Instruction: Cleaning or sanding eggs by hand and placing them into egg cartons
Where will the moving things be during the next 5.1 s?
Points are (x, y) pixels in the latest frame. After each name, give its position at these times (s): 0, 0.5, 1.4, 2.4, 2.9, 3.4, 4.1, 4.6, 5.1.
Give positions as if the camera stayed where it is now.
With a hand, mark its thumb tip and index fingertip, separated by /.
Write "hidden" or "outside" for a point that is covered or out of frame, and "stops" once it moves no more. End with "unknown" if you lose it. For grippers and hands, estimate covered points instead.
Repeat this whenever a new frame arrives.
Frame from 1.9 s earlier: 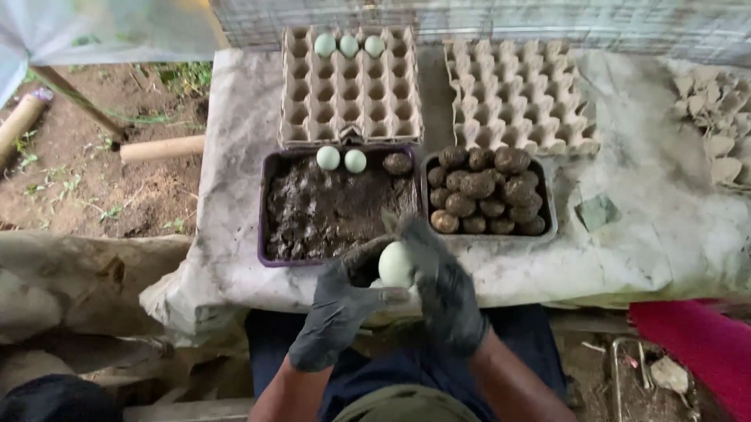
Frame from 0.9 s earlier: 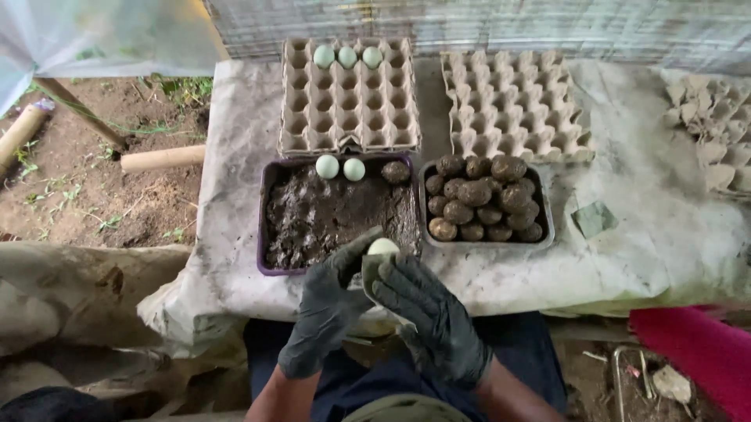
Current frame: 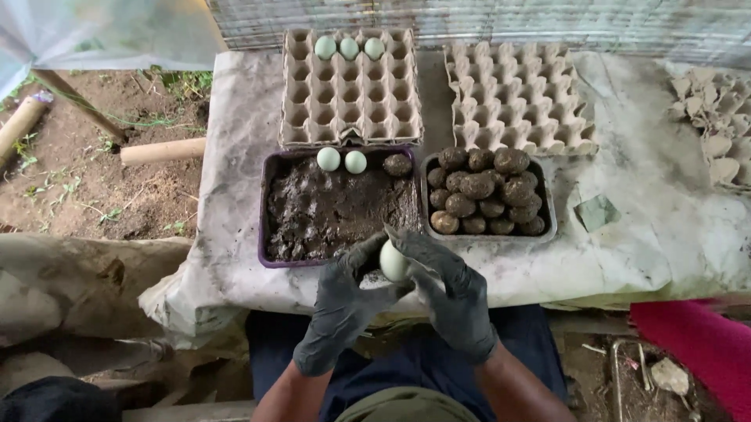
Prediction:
pale green egg: (394, 260) (372, 246) (391, 267) (376, 257) (380, 265) (381, 263) (381, 265) (379, 269) (373, 250)
grey-green piece of sandpaper: (400, 244) (388, 265) (405, 269) (386, 278) (414, 259) (395, 269) (389, 258) (384, 248) (379, 263)
left hand: (407, 283)/(386, 235) (389, 274)/(364, 222) (406, 295)/(386, 242) (396, 283)/(373, 234) (398, 291)/(374, 242) (399, 287)/(379, 241) (397, 288)/(380, 244) (398, 289)/(377, 236) (392, 272)/(365, 230)
right hand: (414, 279)/(410, 255) (414, 297)/(399, 272) (411, 282)/(402, 260) (421, 298)/(395, 259) (419, 275)/(411, 253) (404, 292)/(401, 266) (405, 290)/(396, 259) (417, 295)/(398, 250) (406, 302)/(383, 265)

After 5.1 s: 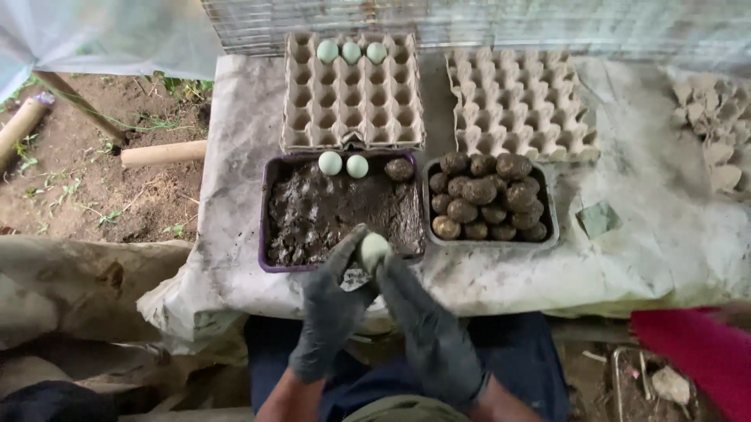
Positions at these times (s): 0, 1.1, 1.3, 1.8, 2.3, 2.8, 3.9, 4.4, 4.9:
pale green egg: (374, 252) (394, 266) (398, 272) (385, 255) (401, 271) (387, 252) (387, 255) (403, 265) (406, 269)
grey-green piece of sandpaper: (380, 265) (410, 270) (409, 258) (377, 270) (417, 251) (374, 285) (407, 257) (425, 249) (417, 245)
left hand: (393, 274)/(366, 232) (409, 293)/(388, 238) (414, 302)/(398, 242) (400, 286)/(384, 234) (413, 294)/(394, 237) (394, 276)/(375, 229) (409, 284)/(384, 232) (422, 288)/(390, 239) (417, 285)/(383, 245)
right hand: (408, 304)/(384, 267) (418, 291)/(411, 263) (417, 298)/(408, 258) (408, 300)/(387, 265) (422, 284)/(415, 242) (394, 317)/(376, 272) (419, 298)/(416, 269) (424, 319)/(413, 275) (429, 291)/(424, 267)

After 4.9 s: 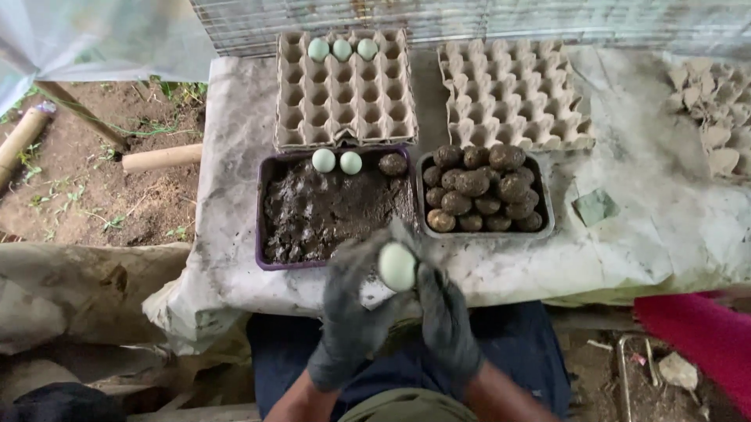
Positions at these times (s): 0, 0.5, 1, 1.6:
pale green egg: (397, 266) (382, 252) (404, 270) hidden
grey-green piece of sandpaper: (411, 243) (403, 258) (399, 230) (380, 250)
left hand: (408, 283)/(372, 243) (405, 278)/(373, 231) (413, 288)/(390, 240) (393, 290)/(381, 240)
right hand: (423, 289)/(418, 265) (411, 288)/(405, 244) (402, 270)/(399, 230) (400, 296)/(382, 254)

